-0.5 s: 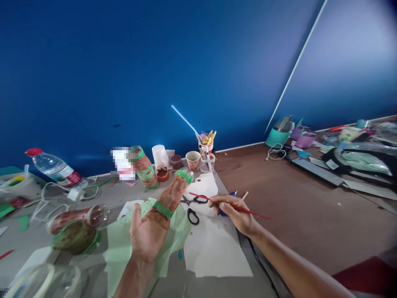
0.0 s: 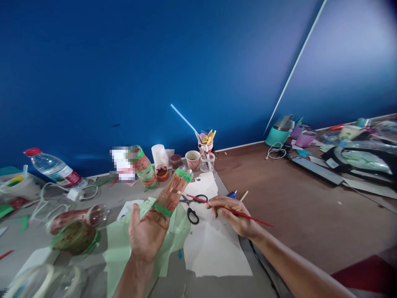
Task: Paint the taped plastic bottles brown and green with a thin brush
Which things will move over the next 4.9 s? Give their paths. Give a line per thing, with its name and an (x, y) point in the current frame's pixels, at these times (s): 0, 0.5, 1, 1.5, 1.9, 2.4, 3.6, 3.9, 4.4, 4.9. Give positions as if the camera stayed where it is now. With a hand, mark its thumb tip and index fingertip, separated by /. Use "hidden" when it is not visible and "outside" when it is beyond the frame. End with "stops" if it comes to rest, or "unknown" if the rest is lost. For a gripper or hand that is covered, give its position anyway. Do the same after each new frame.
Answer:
thin red paintbrush: (228, 209) (226, 212) (226, 209) (225, 214) (224, 214) (222, 219) (227, 210) (228, 202) (225, 213) (229, 205)
left hand: (138, 200)/(166, 190) (139, 202)/(162, 194) (141, 202)/(165, 192) (144, 203)/(166, 192) (138, 202)/(164, 190) (138, 203)/(158, 195) (141, 202)/(166, 192) (142, 203)/(164, 193) stops
right hand: (219, 211)/(206, 207) (219, 211)/(206, 209) (218, 210)/(206, 206) (215, 217)/(203, 213) (215, 217)/(201, 212) (213, 220)/(201, 216) (217, 211)/(206, 207) (220, 203)/(211, 198) (219, 211)/(206, 207) (220, 207)/(209, 202)

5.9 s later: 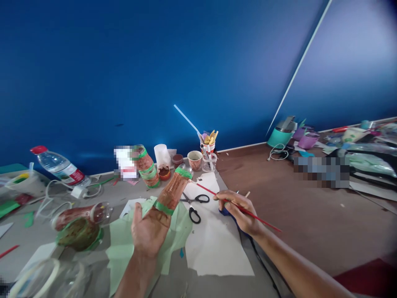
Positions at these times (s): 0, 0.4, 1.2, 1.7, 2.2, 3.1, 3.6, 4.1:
thin red paintbrush: (236, 205) (236, 206) (230, 211) (231, 209) (234, 206) stops
left hand: (142, 201)/(157, 196) (140, 201)/(156, 196) (145, 200)/(169, 190) (153, 202)/(172, 192) (173, 216)/(173, 196) (189, 223)/(188, 208) (189, 224)/(187, 209) (186, 222)/(184, 202)
right hand: (226, 204)/(216, 198) (226, 204)/(217, 200) (222, 209)/(211, 206) (221, 205)/(210, 203) stops

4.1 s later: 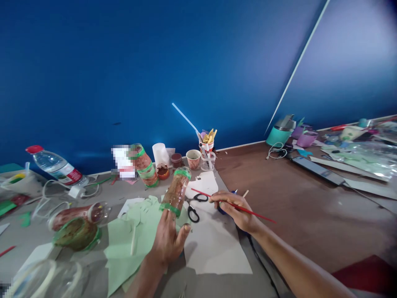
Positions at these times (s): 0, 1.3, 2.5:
thin red paintbrush: (232, 204) (234, 202) (240, 197)
left hand: (185, 221)/(183, 202) (194, 226)/(187, 208) (197, 229)/(189, 221)
right hand: (222, 204)/(211, 201) (222, 201)/(213, 198) (228, 199)/(218, 197)

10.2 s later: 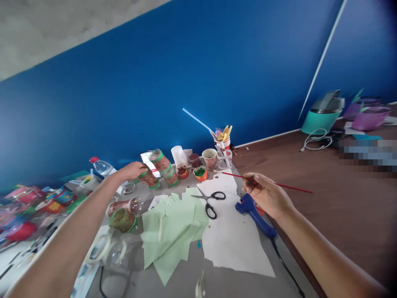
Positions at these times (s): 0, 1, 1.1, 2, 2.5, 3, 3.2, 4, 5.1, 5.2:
olive-green painted bottle: (123, 219) (123, 219) (123, 219) (123, 219) (123, 219) (123, 219) (123, 219) (123, 219) (117, 213) (120, 207)
brown bottle with clear ends: (125, 207) (125, 207) (125, 207) (125, 207) (125, 207) (125, 207) (125, 207) (125, 207) (135, 202) (135, 211)

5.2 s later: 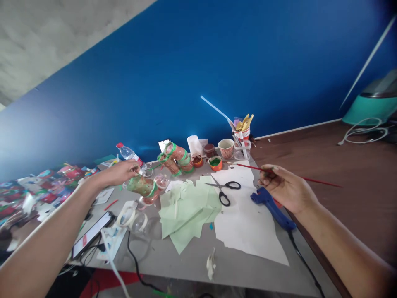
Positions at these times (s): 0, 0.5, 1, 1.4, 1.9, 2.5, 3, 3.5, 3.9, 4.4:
thin red paintbrush: (287, 175) (286, 174) (286, 174) (285, 175) (286, 175) (284, 175) (283, 175) (283, 175) (274, 186) (267, 189)
olive-green painted bottle: (142, 185) (136, 179) (129, 189) (137, 191) (139, 186) hidden hidden (143, 188) stops
brown bottle with clear ends: (153, 191) (159, 187) (159, 187) (159, 187) (159, 187) (158, 186) (162, 183) (158, 173) (191, 164) (207, 169)
pale green paper scrap: hidden hidden hidden hidden hidden hidden (178, 190) (174, 190) (220, 181) (235, 182)
left hand: (137, 173)/(136, 174) (130, 167)/(128, 168) (129, 182)/(127, 182) (138, 183)/(138, 180) (141, 180)/(140, 178) (148, 188)/(145, 190) (153, 184)/(149, 186) (140, 172)/(141, 174) (165, 178)/(168, 175) (186, 186)/(189, 182)
right hand: (271, 168)/(265, 167) (272, 168)/(266, 167) (272, 168)/(265, 167) (271, 169)/(265, 168) (271, 169)/(265, 167) (270, 169)/(263, 169) (270, 169)/(263, 168) (269, 167)/(261, 166) (258, 178)/(246, 173) (243, 185)/(242, 174)

